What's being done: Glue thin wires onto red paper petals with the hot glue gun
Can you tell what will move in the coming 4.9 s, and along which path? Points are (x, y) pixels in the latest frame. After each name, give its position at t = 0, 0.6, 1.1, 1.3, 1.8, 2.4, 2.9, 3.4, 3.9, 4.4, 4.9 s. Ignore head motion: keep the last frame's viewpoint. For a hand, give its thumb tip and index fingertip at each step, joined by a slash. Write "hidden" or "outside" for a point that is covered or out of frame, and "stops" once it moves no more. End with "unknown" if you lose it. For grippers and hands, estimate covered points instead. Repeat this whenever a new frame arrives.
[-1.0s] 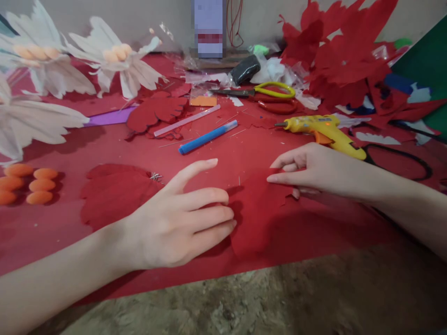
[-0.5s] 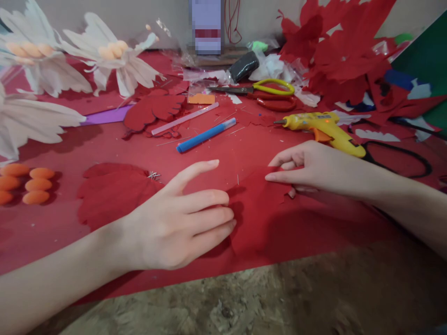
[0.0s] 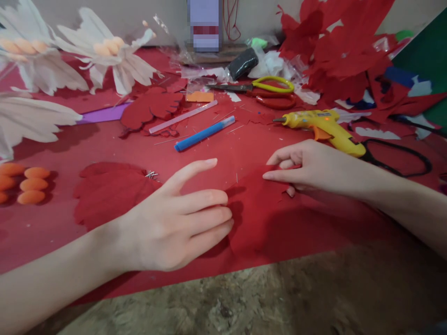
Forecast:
red scalloped paper petal: (256, 211) (254, 211) (255, 213) (254, 213) (254, 214) (254, 214) (250, 214) (248, 205) (245, 205) (244, 228) (251, 232)
left hand: (223, 223)/(230, 230) (221, 220)/(230, 230) (232, 254)/(255, 215) (236, 273)/(254, 216) (227, 308)/(264, 251) (231, 287)/(255, 217) (218, 190)/(227, 160) (234, 199)/(223, 185) (247, 196)/(244, 202) (257, 188)/(252, 208) (263, 212)/(245, 232)
right hand: (261, 179)/(269, 181) (260, 182)/(267, 180) (260, 179)/(268, 179) (261, 179)/(268, 180) (261, 178)/(269, 181) (261, 178)/(266, 180) (259, 180)/(268, 180) (265, 174)/(273, 176) (267, 180)/(272, 190) (263, 191)/(265, 197) (263, 195)/(262, 208)

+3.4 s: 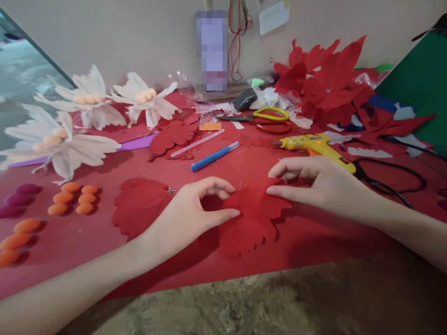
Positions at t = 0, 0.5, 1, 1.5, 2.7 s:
red scalloped paper petal: (251, 216) (248, 215) (248, 233) (254, 237) (272, 204)
left hand: (240, 210)/(231, 199) (249, 207)/(247, 212) (256, 201)/(254, 217) (262, 220)/(249, 238) (252, 208)/(241, 228)
right hand: (263, 190)/(271, 192) (264, 195)/(269, 203) (260, 204)/(264, 209) (262, 207)/(262, 217) (270, 181)/(278, 184)

